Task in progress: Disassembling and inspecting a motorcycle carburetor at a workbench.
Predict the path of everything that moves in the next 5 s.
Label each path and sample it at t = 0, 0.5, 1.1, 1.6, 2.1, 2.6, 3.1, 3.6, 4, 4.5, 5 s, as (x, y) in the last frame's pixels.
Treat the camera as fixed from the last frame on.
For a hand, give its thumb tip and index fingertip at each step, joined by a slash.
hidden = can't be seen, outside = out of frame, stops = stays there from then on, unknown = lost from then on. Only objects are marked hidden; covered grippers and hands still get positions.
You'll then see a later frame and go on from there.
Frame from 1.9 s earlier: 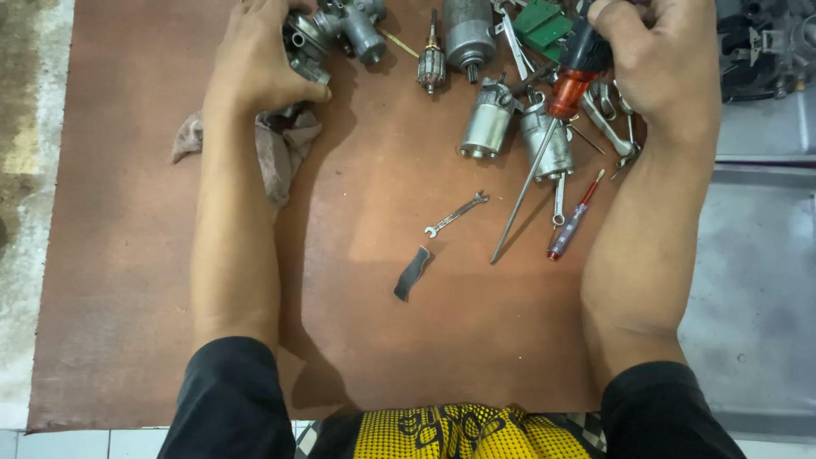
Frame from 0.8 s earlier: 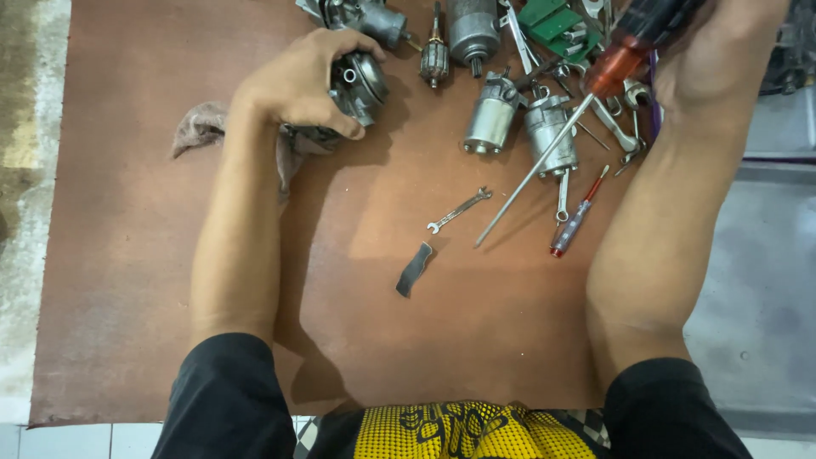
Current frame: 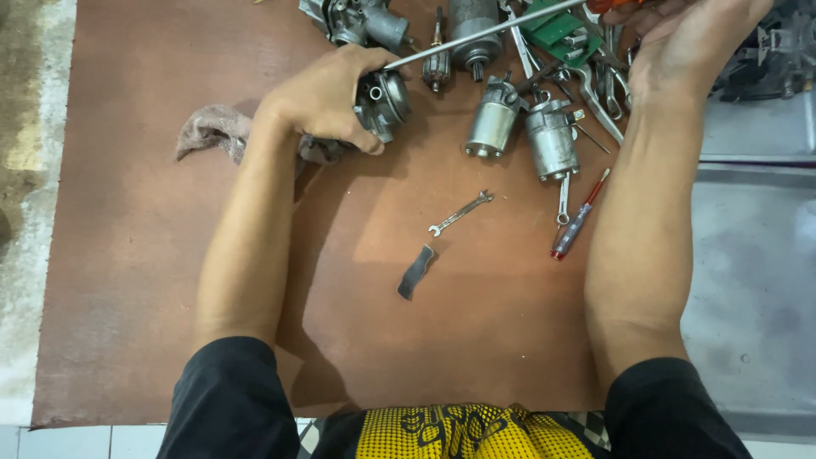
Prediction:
metal carburetor body: (357, 117) (358, 119) (360, 120) (361, 119) (378, 125) stops
long screwdriver with red and black handle: (574, 4) (582, 4) (584, 7) (583, 6) (596, 14) (595, 9) (595, 7) (596, 9) (592, 6) (595, 22) (604, 77)
round metal carburetor cap: (396, 97) (397, 98) (399, 98) (401, 98) (418, 107) (418, 108) (422, 103) (422, 104) stops
left hand: (374, 148)/(402, 76) (376, 150)/(404, 76) (378, 150)/(405, 76) (380, 150)/(408, 77) (395, 157)/(420, 83) (395, 156)/(420, 87) (399, 153)/(423, 83) (400, 155)/(423, 83) (398, 155)/(418, 78) (401, 155)/(423, 80) (397, 159)/(426, 87)
right hand: outside outside outside outside outside outside outside outside outside outside (656, 83)/(655, 64)

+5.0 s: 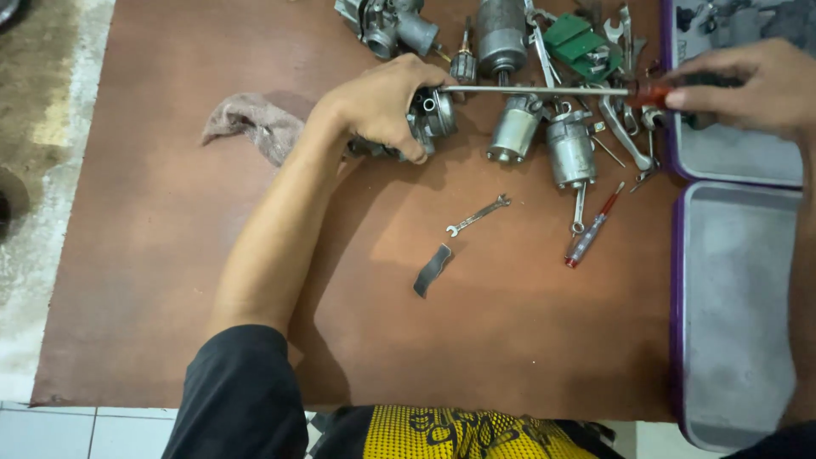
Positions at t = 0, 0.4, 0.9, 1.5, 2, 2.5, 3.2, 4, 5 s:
long screwdriver with red and black handle: (622, 92) (624, 98) (630, 60) (635, 49) (641, 55) (643, 45) (641, 37) (636, 45) (629, 54)
right hand: (674, 100)/(673, 83) (665, 109)/(664, 90) (667, 72)/(678, 39) (659, 70)/(663, 14) (612, 67)/(615, 57) (590, 62)/(591, 50) (572, 60)/(576, 58) (524, 70)/(527, 68) (483, 79)/(488, 71)

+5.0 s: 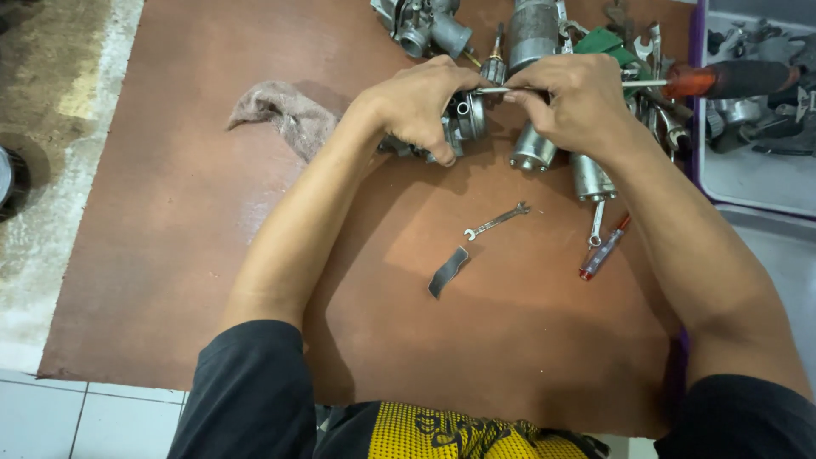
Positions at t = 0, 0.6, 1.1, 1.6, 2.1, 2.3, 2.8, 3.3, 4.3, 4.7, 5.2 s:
long screwdriver with red and black handle: (655, 83) (649, 92) (613, 113) (598, 102) (602, 94) (603, 98) (607, 100) stops
left hand: (444, 160)/(484, 89) (444, 162)/(488, 58) (445, 162)/(491, 78) (447, 159)/(483, 87) stops
right hand: (510, 94)/(516, 87) (495, 97)/(504, 85) (489, 88)/(484, 80) (482, 95)/(486, 89) (483, 93)/(500, 89) (481, 95)/(492, 86) (481, 95)/(492, 88) (480, 92)/(490, 85) (482, 93)/(490, 85) (481, 93)/(495, 89) (480, 94)/(487, 85)

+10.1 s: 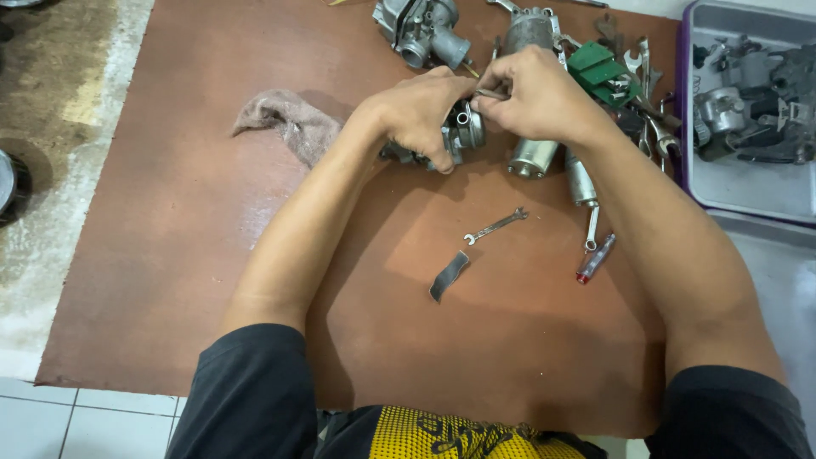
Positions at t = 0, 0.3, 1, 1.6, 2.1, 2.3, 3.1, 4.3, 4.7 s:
long screwdriver with red and black handle: (597, 122) (596, 124) (595, 126) (598, 123) (601, 169) (597, 169) (601, 173) (606, 180) (612, 192)
left hand: (443, 168)/(471, 101) (444, 168)/(470, 103) (444, 170)/(473, 102) (442, 170)/(471, 104) (442, 172)/(482, 114) stops
right hand: (479, 106)/(482, 101) (480, 105)/(485, 99) (478, 107)/(482, 101) (488, 105)/(491, 99) (503, 217)/(506, 206) (509, 230)/(508, 219) (515, 253)/(503, 240) (509, 286)/(525, 261) (513, 275)/(524, 252)

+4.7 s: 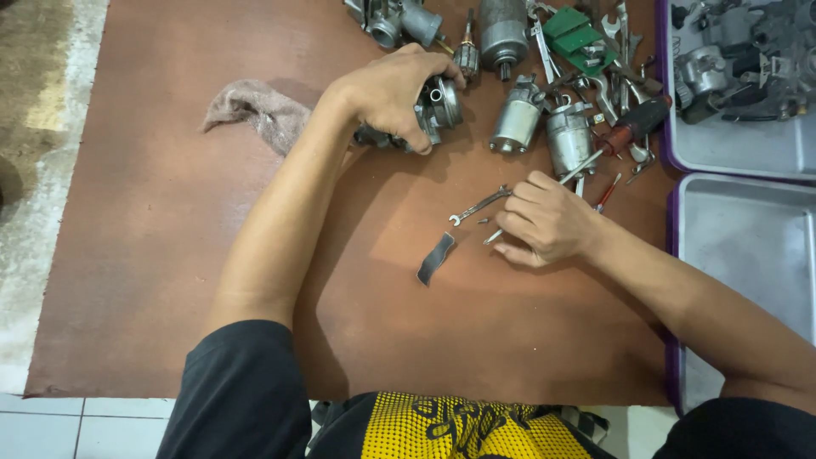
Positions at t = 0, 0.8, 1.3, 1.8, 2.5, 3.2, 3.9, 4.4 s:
round metal carburetor cap: (453, 102) (451, 99) (452, 101) (488, 108) (448, 167) (782, 135) (792, 146) (776, 149)
left hand: (421, 148)/(456, 82) (417, 147)/(459, 75) (415, 150)/(455, 55) (413, 149)/(457, 52) (413, 147)/(460, 53) (423, 145)/(470, 53) stops
right hand: (499, 248)/(508, 223) (491, 126)/(492, 99) (456, 104)/(454, 73) (517, 86)/(470, 84) (458, 157)/(441, 139) (807, 133)/(814, 123) (795, 158)/(802, 151) (752, 157)/(785, 142)

